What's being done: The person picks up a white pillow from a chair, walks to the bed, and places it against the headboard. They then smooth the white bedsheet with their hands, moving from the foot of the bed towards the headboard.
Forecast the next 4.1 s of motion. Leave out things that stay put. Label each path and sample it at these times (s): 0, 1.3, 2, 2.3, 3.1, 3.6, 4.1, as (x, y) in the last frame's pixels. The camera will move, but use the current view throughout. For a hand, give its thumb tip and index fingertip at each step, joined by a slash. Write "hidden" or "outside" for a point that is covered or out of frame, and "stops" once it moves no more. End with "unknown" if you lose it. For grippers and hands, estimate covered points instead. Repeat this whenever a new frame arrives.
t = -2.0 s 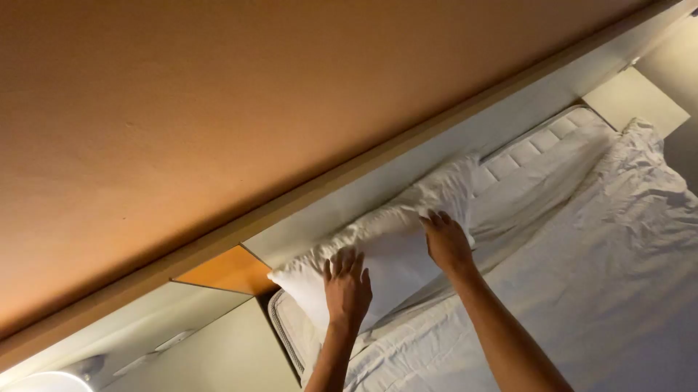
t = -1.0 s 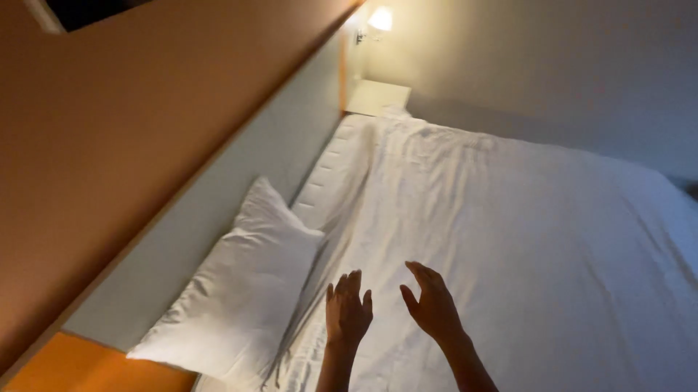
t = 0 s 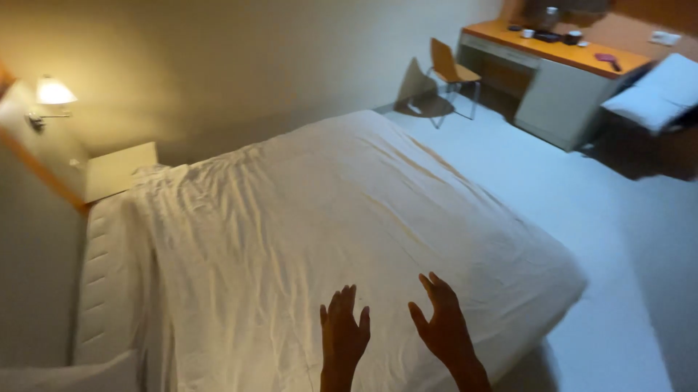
left hand: (365, 308)/(350, 286) (507, 234)/(498, 211) (555, 200)/(550, 179) (584, 190)/(578, 171) (638, 164)/(632, 147) (658, 155)/(654, 138) (670, 145)/(664, 130)
right hand: (412, 305)/(423, 275) (549, 230)/(559, 212) (591, 198)/(606, 184) (631, 188)/(643, 174) (685, 160)/(696, 148) (697, 149)/outside outside

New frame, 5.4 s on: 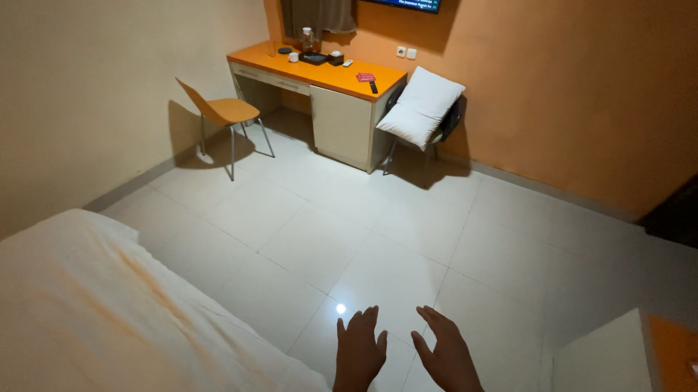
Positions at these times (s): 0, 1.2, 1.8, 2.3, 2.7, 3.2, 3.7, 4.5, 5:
left hand: (383, 334)/(372, 308) (416, 289)/(406, 267) (429, 236)/(421, 219) (441, 213)/(433, 199) (447, 185)/(438, 173) (432, 162)/(426, 153) (404, 138)/(402, 129) (419, 121)/(416, 114) (421, 109)/(418, 104)
right hand: (413, 335)/(421, 311) (446, 278)/(450, 260) (454, 228)/(459, 215) (466, 203)/(469, 194) (467, 173)/(469, 165) (449, 154)/(453, 147) (418, 130)/(425, 124) (431, 114)/(436, 110) (433, 103)/(437, 100)

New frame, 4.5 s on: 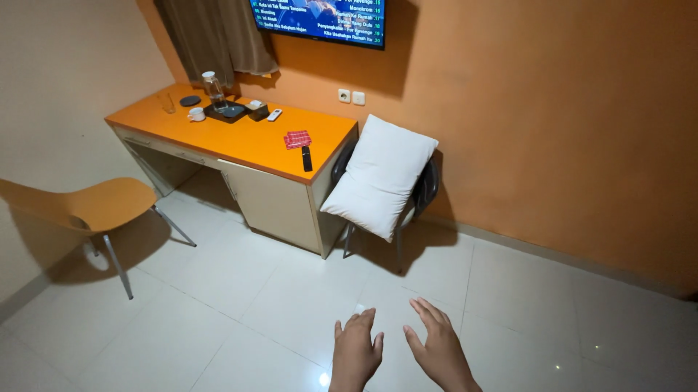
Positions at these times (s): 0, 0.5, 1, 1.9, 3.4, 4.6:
left hand: (380, 336)/(371, 310) (381, 275)/(374, 256) (375, 215)/(369, 201) (389, 183)/(382, 172) (378, 126)/(370, 119) (374, 121)/(366, 116)
right hand: (406, 328)/(414, 302) (405, 267)/(411, 247) (399, 207)/(404, 193) (409, 168)/(412, 157) (392, 113)/(391, 107) (386, 108)/(383, 102)

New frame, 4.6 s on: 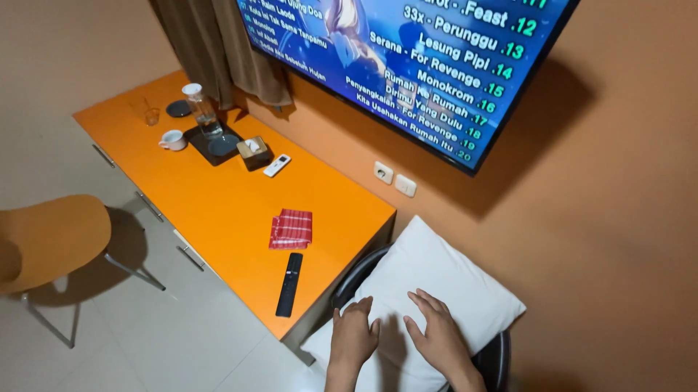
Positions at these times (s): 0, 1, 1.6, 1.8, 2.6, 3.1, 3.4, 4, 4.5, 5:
white pillow: (414, 314) (414, 314) (414, 314) (414, 314) (382, 340) (380, 350) (364, 346) (323, 331) (348, 330) (389, 329)
left hand: (377, 323)/(369, 299) (364, 304)/(353, 285) (332, 289)/(332, 271) (332, 290)/(337, 271) (350, 306)/(354, 282) (349, 313)/(354, 284) (334, 315)/(341, 287) (285, 323)/(290, 296) (312, 319)/(315, 297) (354, 306)/(364, 288)
right hand: (407, 319)/(411, 294) (400, 282)/(401, 262) (379, 280)/(386, 265) (375, 285)/(383, 272) (385, 310)/(397, 294) (385, 320)/(395, 297) (371, 322)/(379, 303) (325, 308)/(321, 292) (355, 320)/(352, 301) (405, 341)/(411, 316)

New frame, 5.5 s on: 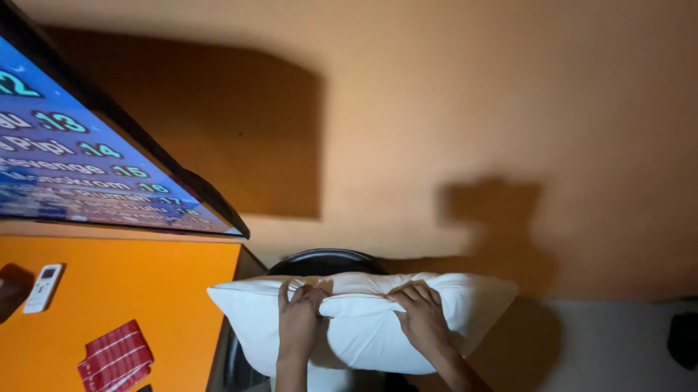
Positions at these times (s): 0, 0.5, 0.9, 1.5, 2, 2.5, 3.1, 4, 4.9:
white pillow: (362, 319) (362, 342) (363, 389) outside outside outside outside outside hidden
left hand: (322, 318)/(324, 294) (323, 341)/(327, 326) (323, 381)/(328, 350) outside outside outside outside outside unknown
right hand: (396, 314)/(389, 298) (406, 337)/(397, 320) (410, 368)/(402, 352) outside outside outside outside outside unknown

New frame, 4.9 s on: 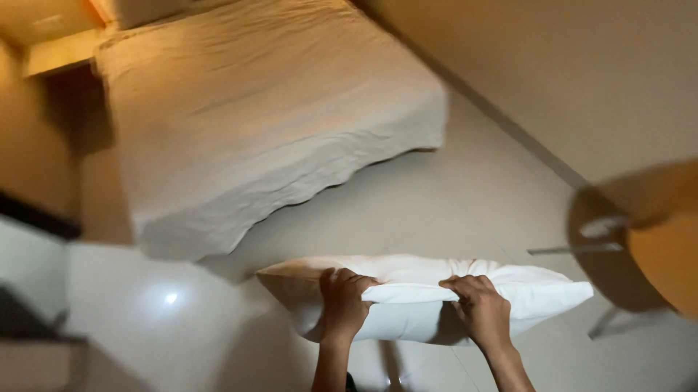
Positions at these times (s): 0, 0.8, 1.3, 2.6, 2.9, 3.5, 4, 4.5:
white pillow: (420, 297) (261, 273) (221, 253) (195, 199) (215, 184) (260, 128) (274, 108) (286, 97)
left hand: (370, 300)/(376, 285) (212, 294)/(215, 285) (188, 282)/(178, 270) (163, 228)/(157, 212) (189, 203)/(177, 191) (240, 145)/(231, 134) (251, 119)/(243, 108) (261, 98)/(257, 85)
right hand: (453, 303)/(444, 285) (292, 264)/(280, 247) (239, 230)/(229, 225) (219, 182)/(210, 178) (238, 170)/(225, 164) (278, 117)/(268, 112) (295, 104)/(286, 98) (312, 97)/(304, 91)

